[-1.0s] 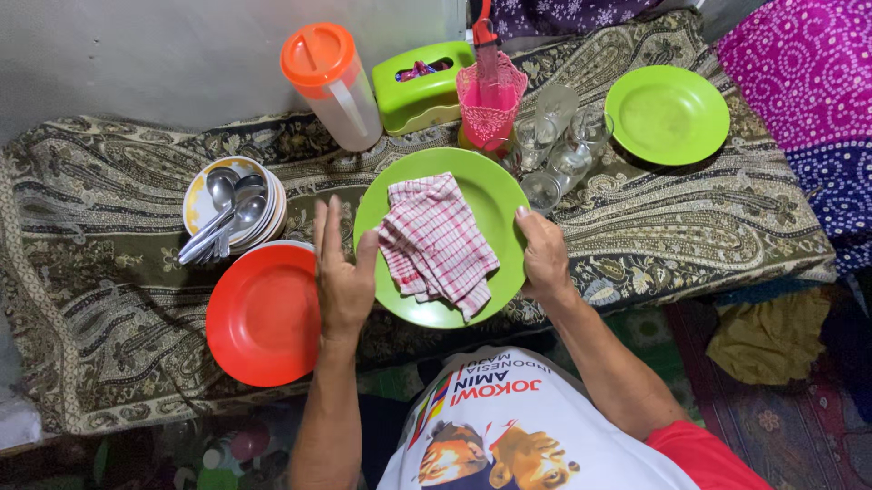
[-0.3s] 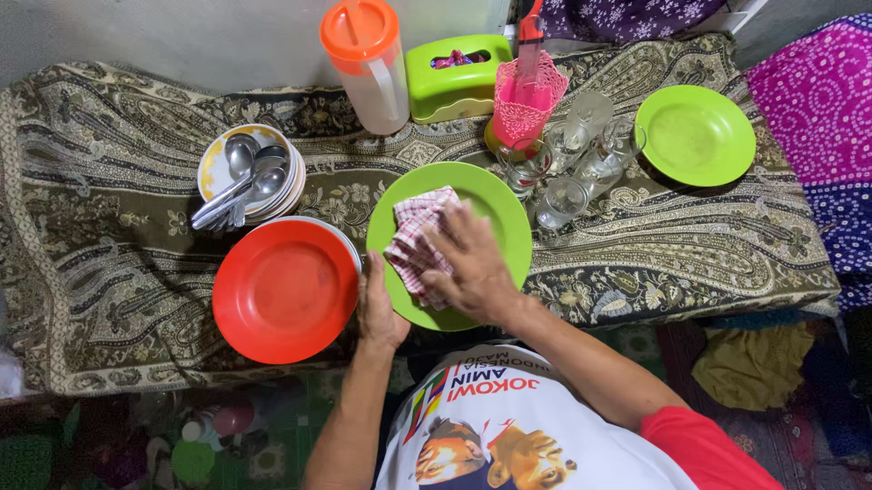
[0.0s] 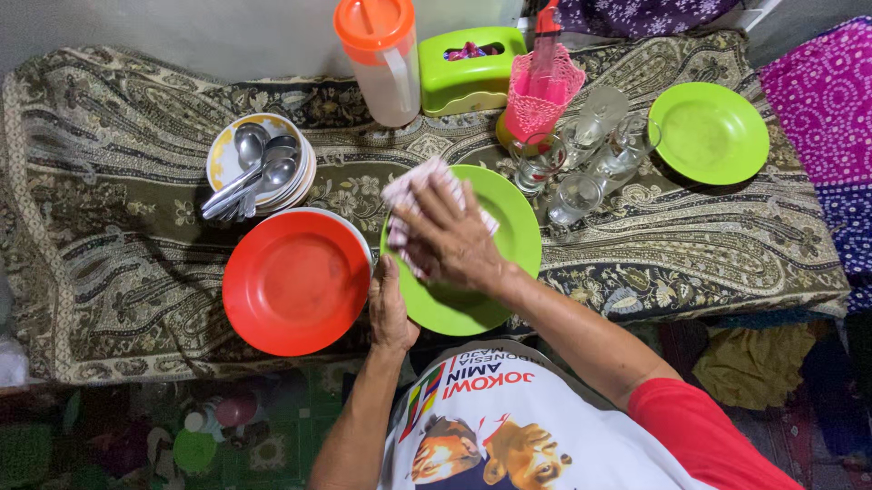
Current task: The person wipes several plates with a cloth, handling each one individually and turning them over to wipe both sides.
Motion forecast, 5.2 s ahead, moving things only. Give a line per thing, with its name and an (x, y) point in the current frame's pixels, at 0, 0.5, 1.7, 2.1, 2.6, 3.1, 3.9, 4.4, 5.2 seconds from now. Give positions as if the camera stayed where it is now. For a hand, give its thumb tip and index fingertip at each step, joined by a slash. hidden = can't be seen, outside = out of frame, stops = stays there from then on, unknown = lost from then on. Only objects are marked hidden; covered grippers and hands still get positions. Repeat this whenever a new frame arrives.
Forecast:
green plastic plate: (461, 250) (406, 224) (386, 230) (412, 227) (363, 221) (385, 238) (400, 227) (469, 246) (364, 249)
red and white checked cloth: (431, 215) (436, 254) (422, 223) (374, 195) (365, 286) (339, 246) (438, 245) (453, 215) (421, 247)
left hand: (388, 262)/(407, 244) (337, 255)/(354, 233) (323, 263)/(340, 241) (344, 260)/(361, 235) (289, 264)/(309, 236) (311, 264)/(331, 240) (330, 258)/(347, 239) (399, 257)/(415, 265) (304, 296)/(311, 266)
right hand: (406, 254)/(395, 210) (421, 278)/(411, 240) (409, 251)/(405, 205) (363, 214)/(366, 161) (373, 318)/(338, 291) (343, 279)/(317, 236) (425, 280)/(409, 238) (423, 250)/(416, 203) (406, 273)/(393, 236)

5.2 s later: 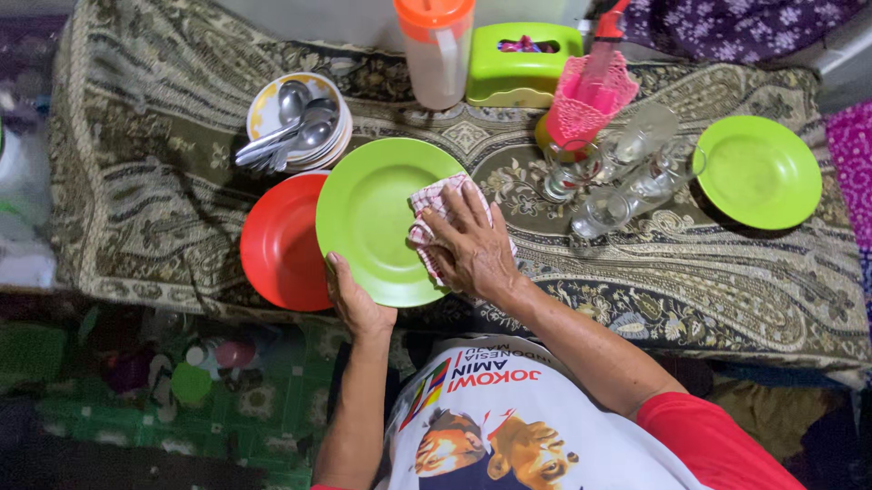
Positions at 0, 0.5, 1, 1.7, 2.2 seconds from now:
green plastic plate: (395, 222) (281, 232) (186, 236) (331, 216) (477, 207)
red and white checked cloth: (454, 229) (361, 220) (314, 227) (324, 243) (331, 255)
left hand: (330, 255)/(341, 228) (219, 284)/(231, 251) (123, 310)/(135, 274) (233, 247)/(268, 221) (392, 207)/(400, 193)
right hand: (430, 253)/(426, 214) (382, 236)/(367, 198) (341, 239)/(323, 209) (417, 208)/(412, 192) (560, 221)/(555, 205)

